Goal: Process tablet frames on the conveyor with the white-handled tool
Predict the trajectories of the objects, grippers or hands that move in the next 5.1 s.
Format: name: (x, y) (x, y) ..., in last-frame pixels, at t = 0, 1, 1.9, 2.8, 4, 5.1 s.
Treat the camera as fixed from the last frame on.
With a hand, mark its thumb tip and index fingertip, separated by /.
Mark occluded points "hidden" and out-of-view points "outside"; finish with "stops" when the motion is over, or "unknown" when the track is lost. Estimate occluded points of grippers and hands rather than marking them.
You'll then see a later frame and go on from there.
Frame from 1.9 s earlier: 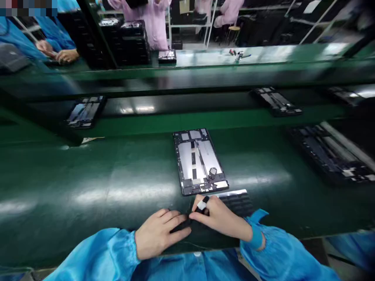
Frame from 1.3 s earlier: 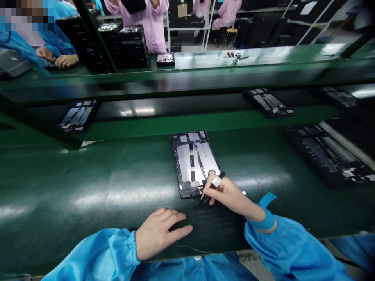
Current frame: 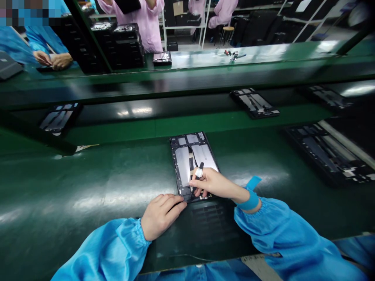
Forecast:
black tweezers with white grip: (199, 173) (199, 174) (199, 173) (215, 177) (220, 175) (240, 130)
open tablet frame: (194, 166) (194, 166) (194, 166) (194, 166) (194, 166) (148, 107)
left hand: (180, 208)/(186, 204) (179, 208)/(186, 203) (179, 210)/(190, 202) (179, 208)/(189, 201) (181, 205)/(192, 199) (154, 133)/(160, 122)
right hand: (186, 184)/(192, 185) (186, 184)/(193, 185) (185, 184)/(192, 185) (201, 183)/(206, 186) (203, 180)/(209, 183) (239, 125)/(235, 122)

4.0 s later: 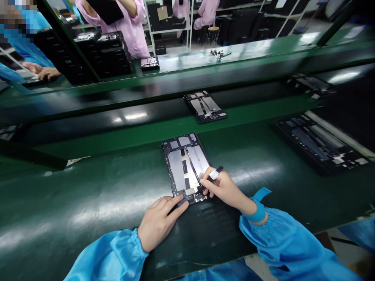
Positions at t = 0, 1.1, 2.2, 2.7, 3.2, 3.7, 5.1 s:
black tweezers with white grip: (213, 176) (232, 128) (227, 185) (197, 200) (196, 200) (195, 200) (210, 205)
open tablet frame: (187, 169) (136, 113) (75, 132) stops
open tablet frame: (204, 107) (204, 107) (190, 172) (188, 170) stops
left hand: (178, 211)/(189, 203) (147, 139)/(152, 128) (176, 206)/(173, 183) (183, 205)/(183, 203) (182, 208)/(184, 206) (174, 214)/(183, 206) (176, 212)/(185, 203)
right hand: (198, 182)/(204, 185) (229, 123)/(226, 120) (218, 191)/(213, 174) (193, 198)/(182, 196) (200, 202)/(180, 196) (198, 201)/(180, 192) (197, 202)/(196, 205)

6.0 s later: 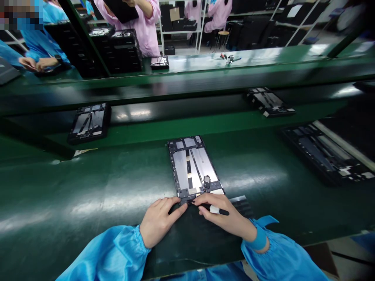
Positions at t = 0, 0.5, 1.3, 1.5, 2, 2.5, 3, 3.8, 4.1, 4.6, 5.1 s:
black tweezers with white grip: (214, 209) (213, 213) (198, 212) (202, 213) (209, 214) (201, 221) (207, 211) (198, 176) stops
left hand: (176, 210)/(186, 205) (177, 209)/(186, 204) (185, 233)/(192, 227) (185, 233)/(192, 227) (182, 246)/(191, 242) (183, 251)/(194, 245) (183, 252)/(195, 246) (181, 210)/(186, 206) stops
right hand: (200, 208)/(195, 207) (199, 211)/(193, 211) (190, 222)/(191, 222) (192, 228)/(192, 223) (194, 225)/(196, 223) (189, 230)/(196, 235) (192, 222)/(199, 225) (184, 188)/(192, 188) stops

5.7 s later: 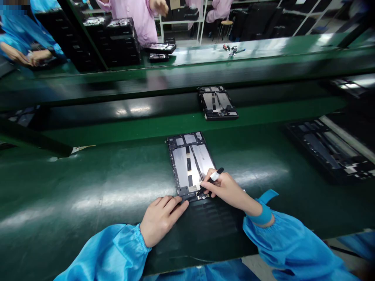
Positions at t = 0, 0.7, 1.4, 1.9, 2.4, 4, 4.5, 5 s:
black tweezers with white grip: (214, 176) (212, 179) (212, 178) (211, 178) (217, 165) hidden (216, 185) (226, 187)
open tablet frame: (193, 165) (193, 165) (193, 165) (193, 165) (186, 172) (101, 114) stops
open tablet frame: (217, 103) (217, 103) (217, 103) (217, 103) (217, 103) (184, 123) (189, 170) (192, 170)
left hand: (178, 210)/(187, 202) (178, 208)/(187, 202) (178, 207)/(189, 199) (184, 206)/(194, 197) (184, 211)/(186, 200) (170, 125)/(167, 125) (170, 200)/(166, 172) (180, 206)/(179, 189)
right hand: (199, 183)/(204, 185) (198, 185)/(202, 188) (197, 184)/(203, 187) (197, 184)/(202, 188) (204, 163)/(205, 169) unknown

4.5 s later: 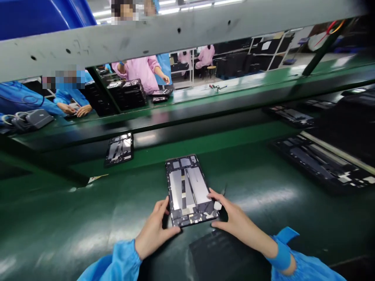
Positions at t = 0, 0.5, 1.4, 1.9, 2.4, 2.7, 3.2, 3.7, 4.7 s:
black tweezers with white grip: (218, 205) (226, 205) (198, 224) (200, 222) (219, 226) (218, 227) (223, 227) (213, 235) (214, 232)
left hand: (175, 224)/(170, 195) (185, 229)/(183, 210) (182, 234)/(189, 226) (180, 236)/(190, 226) (182, 233)/(190, 226) (181, 233)/(190, 226) (179, 235)/(188, 228) (180, 236)/(188, 228) (193, 279)/(200, 267)
right hand: (215, 220)/(207, 195) (217, 209)/(212, 195) (203, 226)/(185, 219) (198, 222)/(187, 218) (204, 224)/(198, 221) (204, 225)/(202, 228) (206, 223)/(202, 222) (200, 234)/(194, 233) (201, 238)/(204, 244)

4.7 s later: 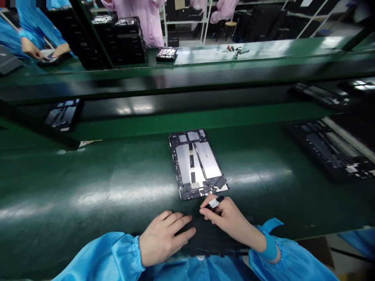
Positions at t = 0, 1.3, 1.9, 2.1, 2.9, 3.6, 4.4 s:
black tweezers with white grip: (213, 204) (204, 171) (200, 169) (199, 167) (198, 170) stops
left hand: (188, 238)/(196, 230) (181, 206)/(186, 202) (181, 205)/(186, 200) (181, 205)/(186, 200) (180, 204)/(186, 200) (181, 205)/(186, 200) (178, 206)/(189, 199)
right hand: (200, 209)/(201, 213) (189, 180)/(196, 179) (186, 180)/(194, 180) (186, 180)/(193, 180) stops

